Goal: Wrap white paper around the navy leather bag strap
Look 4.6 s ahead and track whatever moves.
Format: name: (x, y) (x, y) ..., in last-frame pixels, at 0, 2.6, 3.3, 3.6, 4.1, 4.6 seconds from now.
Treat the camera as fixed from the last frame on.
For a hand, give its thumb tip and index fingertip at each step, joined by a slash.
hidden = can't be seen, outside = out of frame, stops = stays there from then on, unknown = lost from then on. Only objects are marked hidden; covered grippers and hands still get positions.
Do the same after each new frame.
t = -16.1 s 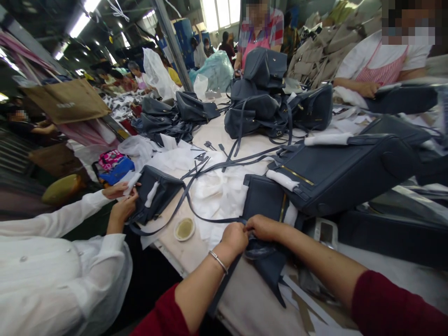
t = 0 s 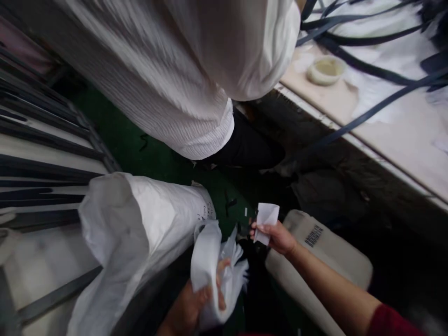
bundle of white paper strips: (214, 275) (243, 311) outside outside outside (384, 281)
small white paper sheet: (266, 222) outside stops
left hand: (213, 293)/(227, 278) outside/(252, 324) outside outside outside outside/(399, 316)
right hand: (259, 229)/(254, 227) outside outside/(293, 333) outside outside outside

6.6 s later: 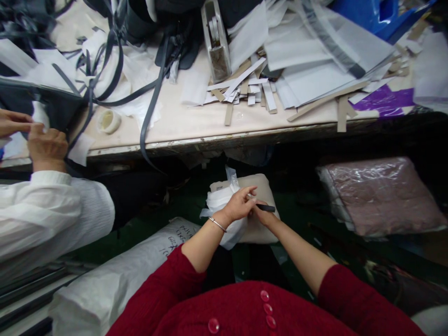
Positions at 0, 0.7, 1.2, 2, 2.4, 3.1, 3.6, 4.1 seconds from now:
bundle of white paper strips: (225, 205) (227, 211) (228, 216) (227, 213) (230, 215) (224, 209) stops
small black cutting tool: (265, 207) (260, 197) (251, 204) (247, 202) (247, 207) (248, 206) (244, 201) (243, 206)
left hand: (254, 203)/(258, 191) (250, 204)/(246, 206) (248, 201)/(244, 207) (246, 195)/(243, 203) (240, 190)/(238, 199) (244, 204)/(245, 213) (244, 206)/(244, 215) (237, 205)/(239, 213)
right hand: (248, 203)/(246, 205) (250, 200)/(253, 201) (248, 207)/(247, 207) (242, 204)/(247, 209) (253, 213)/(255, 217) (245, 204)/(250, 212) (246, 202)/(243, 204) (243, 207)/(240, 209)

